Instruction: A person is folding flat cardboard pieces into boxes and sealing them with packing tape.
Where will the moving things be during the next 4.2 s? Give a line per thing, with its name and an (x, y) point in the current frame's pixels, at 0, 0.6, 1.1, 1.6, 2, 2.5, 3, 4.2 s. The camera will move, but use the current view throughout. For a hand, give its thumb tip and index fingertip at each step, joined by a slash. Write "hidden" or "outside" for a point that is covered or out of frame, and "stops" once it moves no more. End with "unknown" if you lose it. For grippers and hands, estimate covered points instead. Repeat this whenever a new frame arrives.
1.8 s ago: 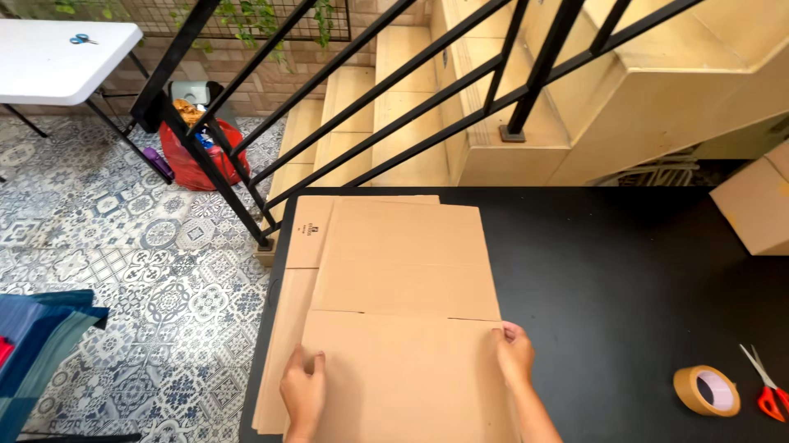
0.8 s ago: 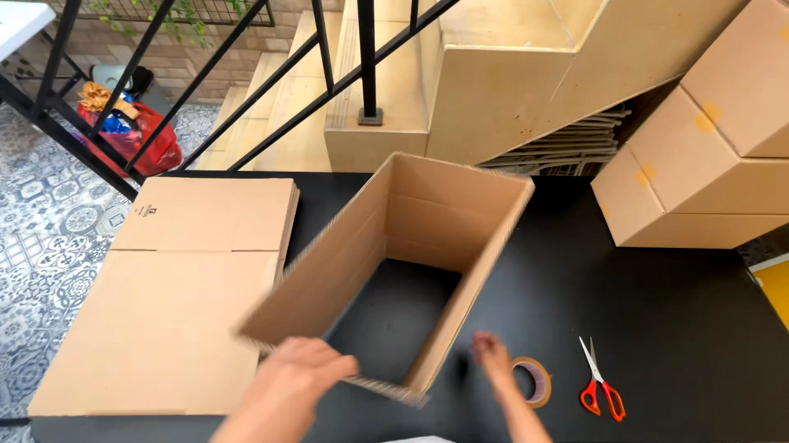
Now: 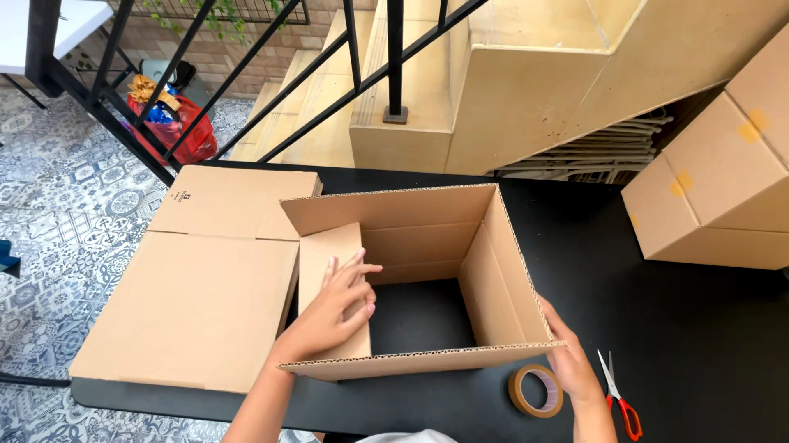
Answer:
brown cardboard box: (417, 283) (419, 305) (427, 309) (423, 293) (489, 296) (490, 292) (475, 295) (461, 303)
left hand: (374, 303)/(369, 312) (317, 276)/(309, 252) (308, 365)/(357, 343) (314, 268)/(302, 252) (449, 265)/(414, 230) (467, 294)/(439, 254) (454, 296)/(429, 252) (470, 292)/(467, 253)
right hand: (544, 324)/(530, 292) (490, 346)/(477, 329) (516, 312)/(504, 292) (470, 372)/(469, 343) (412, 416)/(389, 400) (630, 378)/(609, 370) (553, 290)/(539, 278) (497, 355)/(505, 298)

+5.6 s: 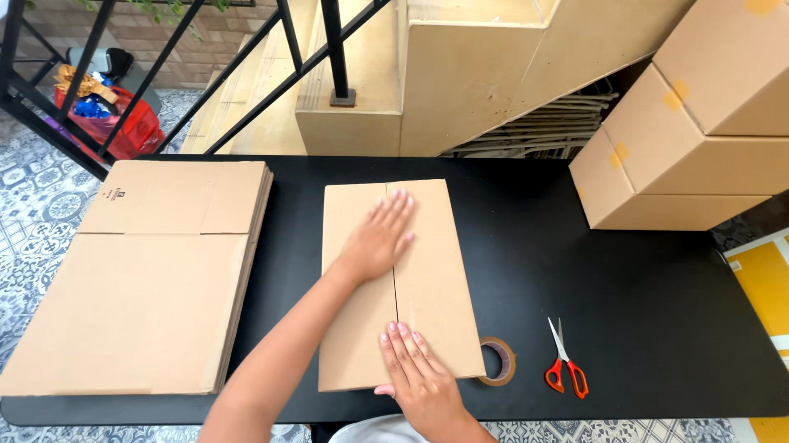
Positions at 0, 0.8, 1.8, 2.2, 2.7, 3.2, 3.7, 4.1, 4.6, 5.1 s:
brown cardboard box: (397, 285) (410, 291) (409, 294) (397, 282) (404, 268) stops
roll of brown packing tape: (496, 361) (508, 358) (413, 237) (383, 226) (375, 202) (385, 195) (394, 215) (390, 215) (388, 214) (393, 219)
left hand: (411, 232)/(409, 196) (417, 301)/(414, 267) (402, 282)/(407, 272) (363, 253)/(374, 271) (388, 189)/(382, 187) (388, 168)/(387, 169) (378, 156)/(374, 158) (379, 161)/(375, 164) (379, 160)/(375, 164) (385, 177)/(378, 179)
right hand: (366, 393)/(383, 335) (494, 367)/(518, 379) (412, 264)/(447, 253) (383, 258)/(408, 244) (369, 227)/(396, 214) (370, 221)/(412, 192) (378, 227)/(409, 196) (375, 226)/(404, 195) stops

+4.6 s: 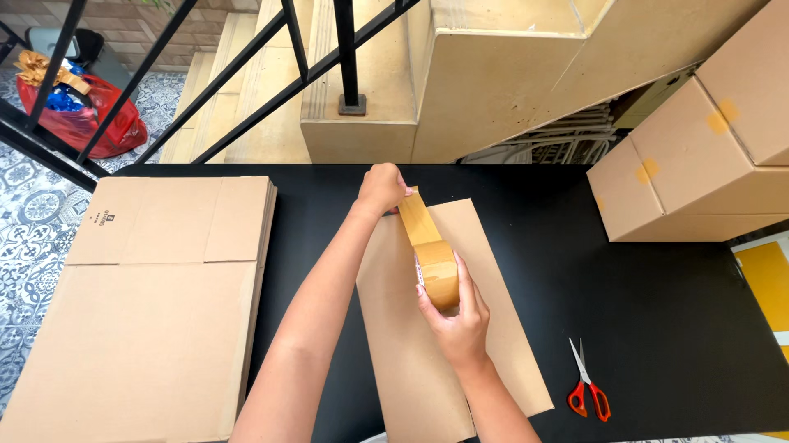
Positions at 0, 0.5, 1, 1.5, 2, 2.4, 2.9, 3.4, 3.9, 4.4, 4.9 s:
brown cardboard box: (449, 322) (449, 322) (449, 322) (449, 322) (449, 324) (467, 334) (468, 328) (466, 319) (473, 316) (480, 315) (483, 315)
roll of brown packing tape: (438, 276) (439, 276) (441, 273) (441, 273) (455, 309) (480, 343) (484, 332) (507, 404) outside outside outside
left hand: (410, 192)/(405, 197) (413, 207)/(405, 208) (406, 225)/(391, 238) (409, 324)/(406, 291) outside/(436, 388) outside/(441, 392) outside/(439, 370) (482, 442)/(428, 353) (485, 432)/(435, 351) (476, 434)/(438, 349) (477, 438)/(437, 348)
right hand: (418, 290)/(454, 258) (420, 288)/(456, 256) (425, 287)/(458, 255) (425, 285)/(460, 252) (438, 313)/(468, 285) (462, 341)/(491, 320) (467, 335)/(500, 302) (485, 398)/(519, 354) outside outside outside

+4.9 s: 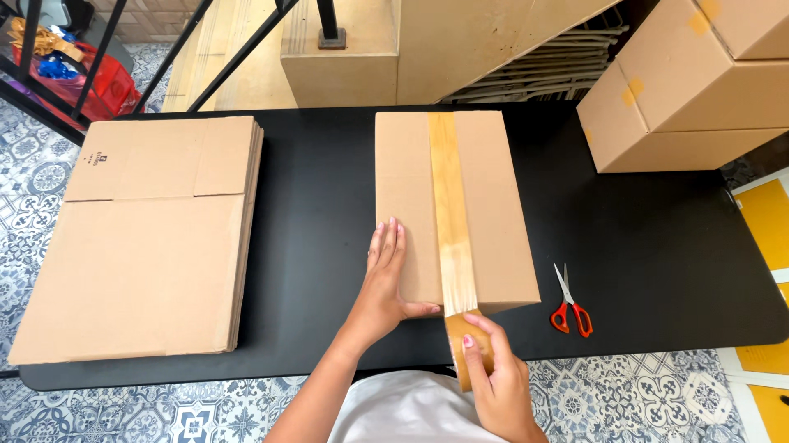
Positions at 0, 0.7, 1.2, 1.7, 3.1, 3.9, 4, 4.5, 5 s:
right hand: (470, 342)/(468, 319) (476, 345)/(473, 322) (472, 342)/(469, 322) (471, 339)/(467, 319) (472, 340)/(483, 333) (449, 308)/(443, 257) (451, 309)/(444, 257) (455, 319)/(447, 262) (583, 293)/(565, 263)

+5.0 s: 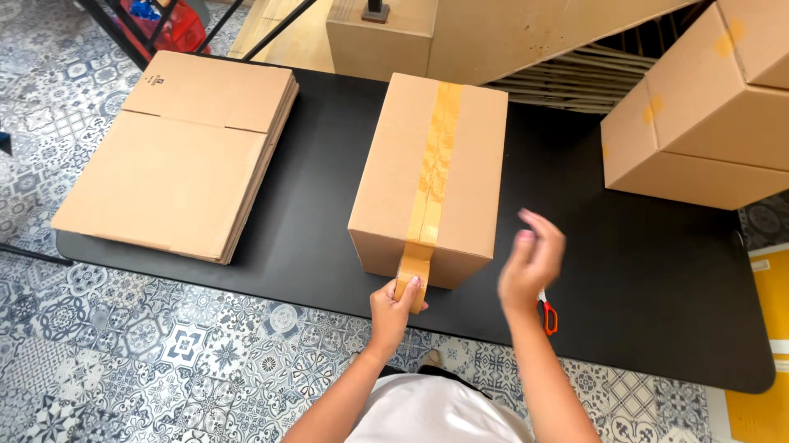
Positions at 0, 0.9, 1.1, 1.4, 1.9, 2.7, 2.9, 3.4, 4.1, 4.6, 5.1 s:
roll of brown packing tape: (412, 283) (410, 285) (410, 286) (408, 287) (407, 296) (404, 304) (404, 305) (404, 308) (486, 331) (517, 273) (521, 268)
red-handled scissors: (546, 309) (549, 289) (545, 288) (564, 252) (480, 283) (456, 290) (457, 290) (459, 290) (531, 353) (573, 306) (567, 296)
left hand: (418, 278)/(423, 292) (418, 284)/(421, 284) (416, 284)/(419, 282) (414, 286)/(416, 282) (406, 293)/(400, 262) (403, 307)/(398, 271) (402, 308)/(397, 271) (405, 305)/(401, 277) (492, 341)/(488, 319) (537, 296)/(541, 276) (534, 298)/(548, 271)
right hand: (514, 243)/(509, 219) (532, 298)/(560, 307) (529, 301)/(555, 307) (567, 274)/(573, 251) (495, 306)/(499, 289) (466, 313)/(468, 293) (471, 312)/(470, 294) (476, 309)/(472, 294) (525, 375)/(532, 362) (564, 320)/(582, 320) (556, 312)/(575, 314)

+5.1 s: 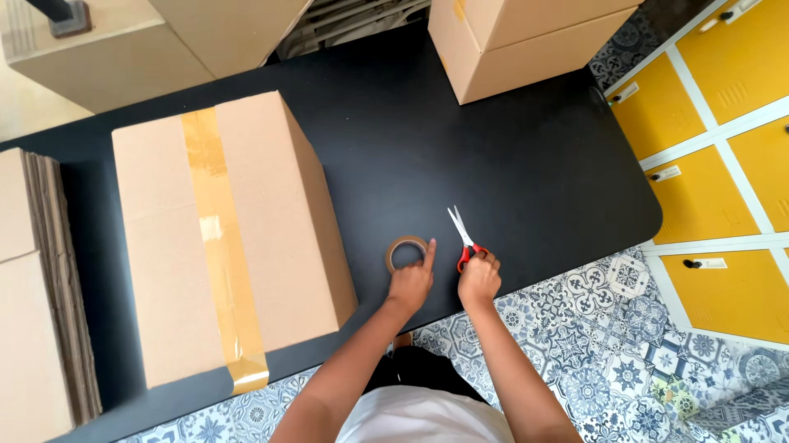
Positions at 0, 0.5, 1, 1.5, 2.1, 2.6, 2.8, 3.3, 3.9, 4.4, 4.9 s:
brown cardboard box: (229, 240) (229, 240) (229, 240) (229, 240) (229, 240) (229, 240) (229, 240) (229, 240) (229, 240) (230, 229) (235, 136)
roll of brown packing tape: (407, 255) (392, 275) stops
left hand: (431, 278)/(432, 244) (372, 360)/(377, 343) (220, 400)/(249, 385) (244, 374)/(253, 369) (228, 387)/(240, 372) (251, 414)/(256, 398) (241, 426)/(253, 416) outside/(258, 435) (154, 395)/(166, 372) (89, 249)/(145, 240) (66, 246)/(104, 224)
right hand: (464, 267)/(481, 260) (371, 252)/(362, 238) (211, 383)/(175, 351) (213, 395)/(164, 354) (208, 399)/(158, 371) (197, 420)/(139, 391) (208, 392)/(139, 382) (239, 383)/(191, 354) (359, 259)/(353, 222) (376, 153)/(359, 176) (356, 175)/(344, 185)

